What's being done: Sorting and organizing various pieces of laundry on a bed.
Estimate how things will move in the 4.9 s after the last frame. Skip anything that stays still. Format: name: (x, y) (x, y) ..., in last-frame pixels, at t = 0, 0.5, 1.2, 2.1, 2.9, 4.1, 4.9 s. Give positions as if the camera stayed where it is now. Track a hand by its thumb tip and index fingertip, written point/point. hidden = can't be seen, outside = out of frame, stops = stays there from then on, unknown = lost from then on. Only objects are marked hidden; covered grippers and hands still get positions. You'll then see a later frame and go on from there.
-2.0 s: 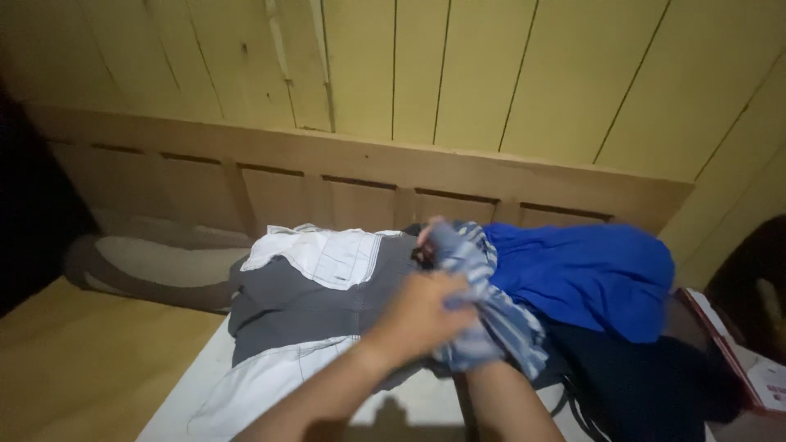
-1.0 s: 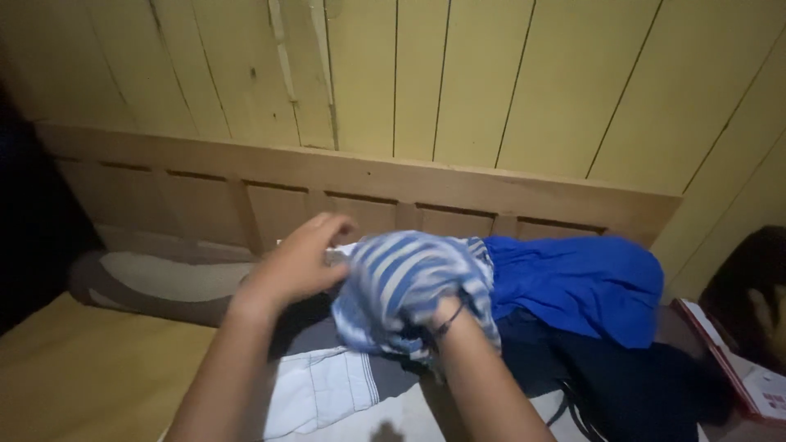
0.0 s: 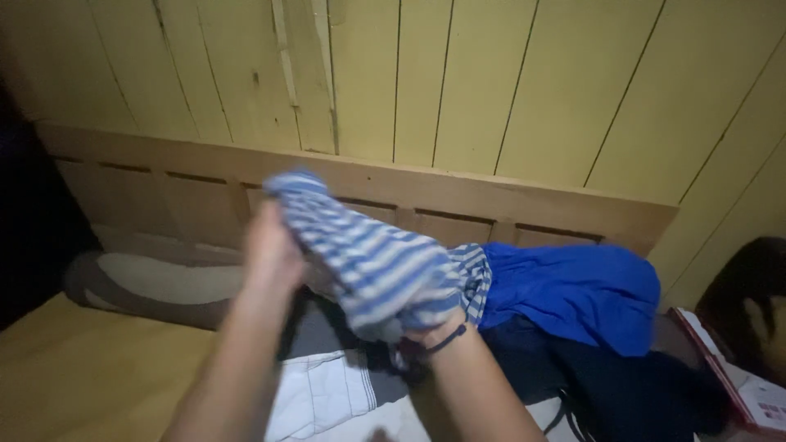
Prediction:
blue and white striped pants: (381, 264) (355, 246) (333, 260) (331, 242) (400, 260) (400, 266) (362, 256)
left hand: (273, 201)/(297, 198) (142, 180)/(158, 188) (57, 222)/(85, 215) (401, 279)/(399, 265) (317, 202)/(310, 173) (329, 233)/(312, 223) (322, 218)/(328, 178)
right hand: (408, 231)/(412, 246) (465, 235)/(453, 240) (560, 230)/(547, 229) (397, 229)/(381, 239) (465, 207)/(459, 192) (488, 216)/(463, 206) (328, 277)/(366, 191)

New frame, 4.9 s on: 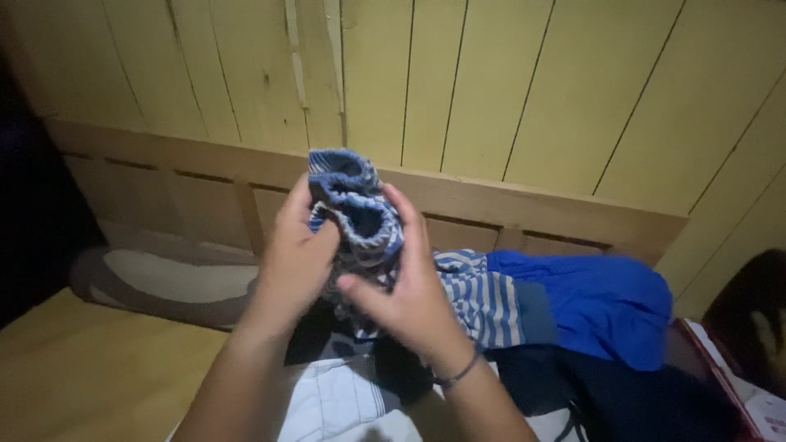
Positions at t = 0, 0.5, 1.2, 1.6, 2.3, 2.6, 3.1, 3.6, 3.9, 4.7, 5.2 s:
blue and white striped pants: (381, 252) (354, 239) (273, 212) (370, 204) (484, 270) (554, 255) (620, 281) (601, 287) (580, 284) (592, 289) (592, 289)
left hand: (342, 214)/(350, 175) (280, 179)/(295, 156) (127, 206)/(123, 188) (240, 180)/(228, 152) (403, 249)/(418, 239) (489, 212)/(492, 194) (628, 320)/(632, 285) (585, 343)/(609, 299) (498, 328)/(522, 285) (391, 294)/(383, 264) (391, 295)/(382, 265)
right hand: (349, 271)/(387, 189) (351, 300)/(360, 275) (423, 253)/(415, 232) (513, 207)/(504, 185) (591, 314)/(609, 291) (667, 319)/(696, 305) (680, 323)/(706, 294) (641, 309)/(641, 290) (638, 307)/(634, 291) (469, 338)/(464, 300) (453, 322)/(461, 297)

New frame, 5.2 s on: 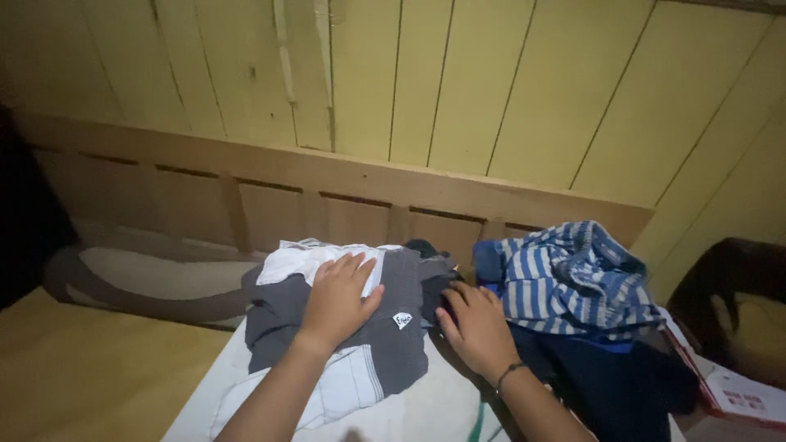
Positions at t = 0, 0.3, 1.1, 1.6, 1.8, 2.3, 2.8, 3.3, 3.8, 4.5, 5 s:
black shirt with red trim: (435, 292) (435, 292) (435, 292) (435, 292) (435, 292) (435, 292) (435, 292) (412, 290) (386, 260) (406, 266) (449, 273)
gray and white shorts: (325, 325) (325, 325) (325, 325) (329, 307) (326, 305) (314, 291) (336, 304) stops
left hand: (380, 289)/(371, 260) (382, 289)/(372, 260) (420, 332)/(426, 287) (354, 265)/(361, 238) (340, 259)/(354, 243) (297, 249)/(307, 232) (361, 276)/(376, 264) (417, 313)/(401, 275) (336, 260)/(347, 260) (379, 275)/(385, 264) (427, 330)/(433, 277)
right hand: (441, 313)/(447, 289) (426, 281)/(430, 266) (426, 283)/(432, 269) (409, 296)/(416, 275) (408, 289)/(414, 274) (434, 265)/(433, 264) (418, 281)/(424, 272) (426, 292)/(424, 272) (427, 280)/(437, 248) (456, 270)/(454, 247) (492, 251)/(486, 235)

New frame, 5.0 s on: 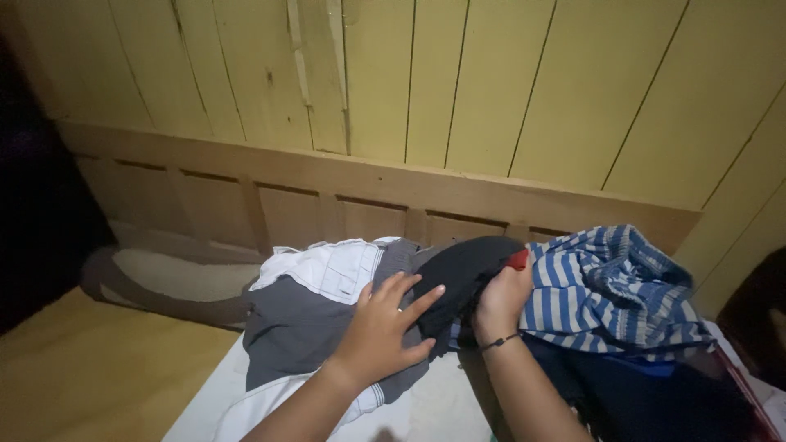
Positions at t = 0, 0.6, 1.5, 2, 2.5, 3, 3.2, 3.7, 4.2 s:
black shirt with red trim: (464, 280) (503, 264) (359, 232) (370, 267) (390, 277) (386, 266) (384, 265) (378, 260) (417, 275)
left hand: (432, 346)/(439, 288) (431, 336)/(424, 266) (293, 208)/(294, 184) (314, 217)/(310, 192) (400, 294)/(379, 274) (337, 235)/(335, 232) (353, 238)/(353, 233) (446, 314)/(459, 281) (475, 363)/(483, 325)
right hand: (508, 259)/(501, 242) (569, 227)/(565, 216) (456, 232)/(451, 206) (429, 270)/(432, 263) (443, 245)/(421, 256) (449, 242)/(460, 233) (425, 259)/(423, 253) (437, 269)/(402, 285) (461, 263)/(426, 248)

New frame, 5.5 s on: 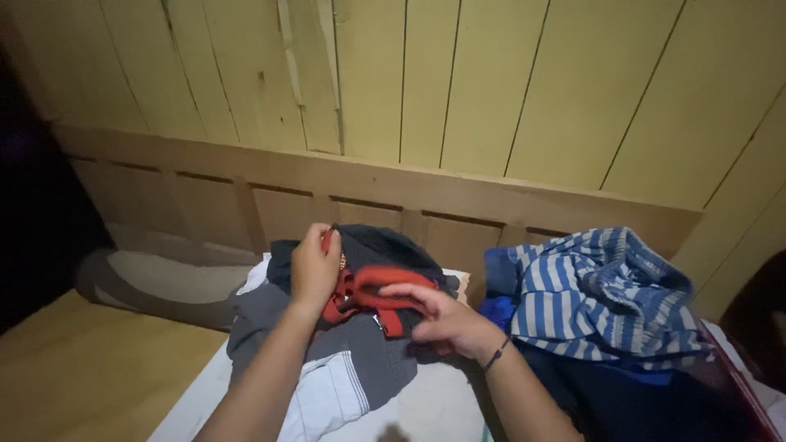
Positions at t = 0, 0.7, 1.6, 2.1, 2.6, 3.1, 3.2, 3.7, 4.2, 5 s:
black shirt with red trim: (368, 273) (403, 268) (391, 283) (389, 281) (414, 303) (385, 279) (390, 279) (390, 292) (387, 302) (402, 280)
left hand: (338, 230)/(331, 230) (421, 256)/(416, 247) (466, 348)/(476, 322) (467, 324)/(456, 274) (415, 288)/(412, 264) (340, 250)/(340, 236) (348, 254)/(349, 237) (425, 308)/(445, 279) (412, 289)/(410, 268) (331, 258)/(320, 257)
right hand: (424, 313)/(386, 293) (420, 287)/(416, 278) (476, 284)/(451, 288) (467, 288)/(450, 281) (411, 284)/(419, 280) (439, 270)/(419, 261) (441, 269)/(422, 260) (422, 299)/(415, 281) (414, 325)/(414, 310) (483, 284)/(477, 255)

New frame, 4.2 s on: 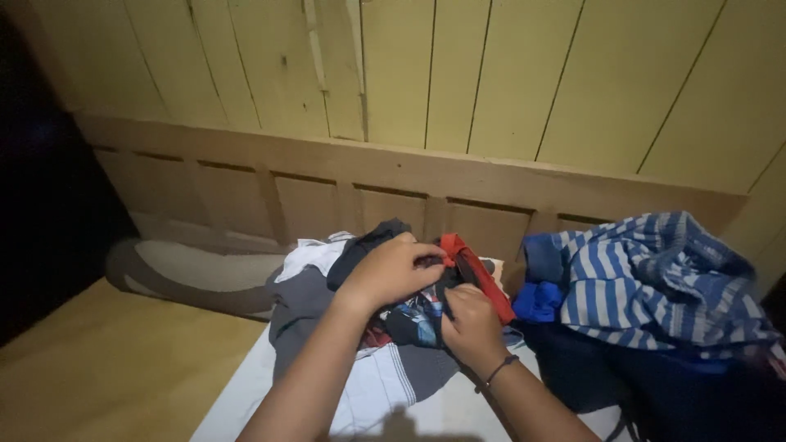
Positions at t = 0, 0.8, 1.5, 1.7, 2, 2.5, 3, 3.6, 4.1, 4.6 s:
black shirt with red trim: (418, 289) (430, 268) (415, 288) (420, 283) (411, 284) (370, 223) (415, 228) (431, 235) (447, 240) (481, 240)
left hand: (443, 275)/(439, 255) (361, 248)/(349, 247) (423, 264)/(436, 242) (430, 266)/(426, 231) (410, 235)/(404, 236) (253, 175)/(281, 167) (364, 177)/(403, 180) (377, 183)/(399, 193) (434, 246)/(447, 215) (399, 231)/(396, 209)
right hand: (444, 310)/(443, 296) (511, 270)/(505, 241) (431, 288)/(443, 268) (438, 284)/(437, 252) (464, 275)/(448, 251) (501, 270)/(498, 259) (435, 285)/(442, 249) (497, 238)/(504, 225) (455, 242)/(444, 215) (544, 193)/(524, 202)

